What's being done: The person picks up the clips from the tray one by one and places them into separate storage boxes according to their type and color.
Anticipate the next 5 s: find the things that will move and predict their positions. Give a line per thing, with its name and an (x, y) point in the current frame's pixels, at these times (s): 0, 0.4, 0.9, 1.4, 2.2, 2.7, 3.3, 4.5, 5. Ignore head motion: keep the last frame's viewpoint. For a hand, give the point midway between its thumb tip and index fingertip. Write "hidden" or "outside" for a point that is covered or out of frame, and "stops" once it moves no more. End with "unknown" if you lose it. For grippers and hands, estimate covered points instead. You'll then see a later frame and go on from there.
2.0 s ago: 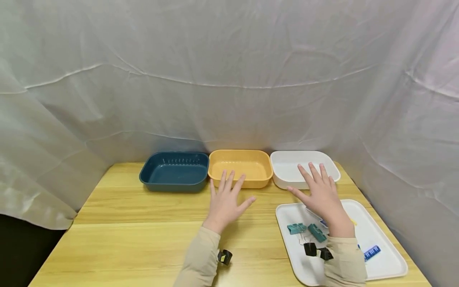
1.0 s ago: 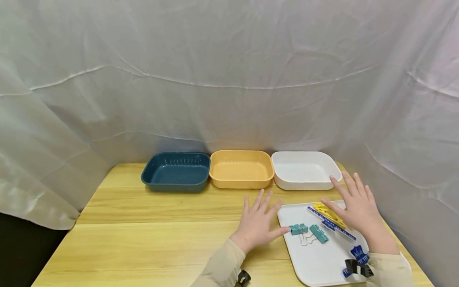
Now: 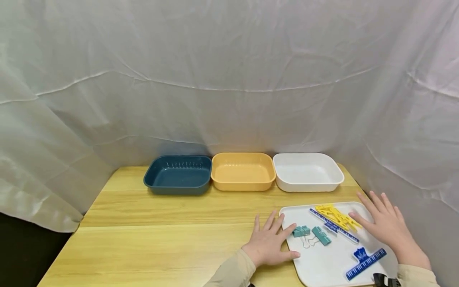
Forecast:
white plastic tray: (343, 242) (343, 242) (343, 242) (342, 243) (327, 237) (315, 234) (293, 232) (259, 230) (254, 228)
right hand: (356, 201) (362, 210) (361, 221) (359, 222) (348, 221) (338, 222) (321, 225) (295, 228) (290, 227)

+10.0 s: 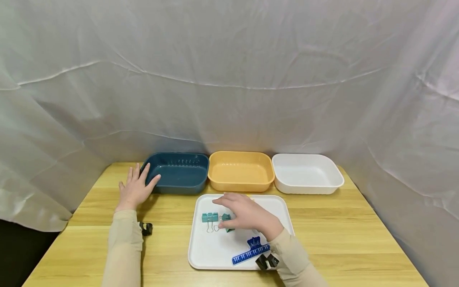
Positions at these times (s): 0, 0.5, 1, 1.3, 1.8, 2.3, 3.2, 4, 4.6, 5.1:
teal binder clip: (227, 222) (227, 222) (227, 222) (228, 223) (228, 223) (227, 223) (225, 212) (223, 206) (216, 196) (207, 185)
right hand: (217, 214) (221, 221) (225, 223) (226, 223) (227, 223) (225, 223) (221, 211) (219, 202) (213, 194) (204, 182)

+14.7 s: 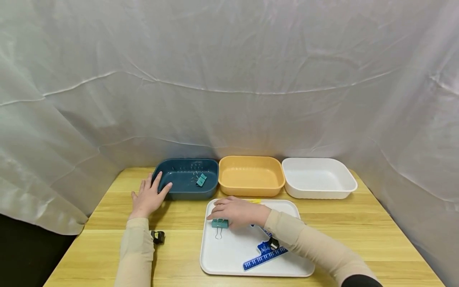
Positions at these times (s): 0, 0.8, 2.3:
teal binder clip: (220, 223) (222, 223) (215, 209)
right hand: (220, 221) (222, 222) (213, 209)

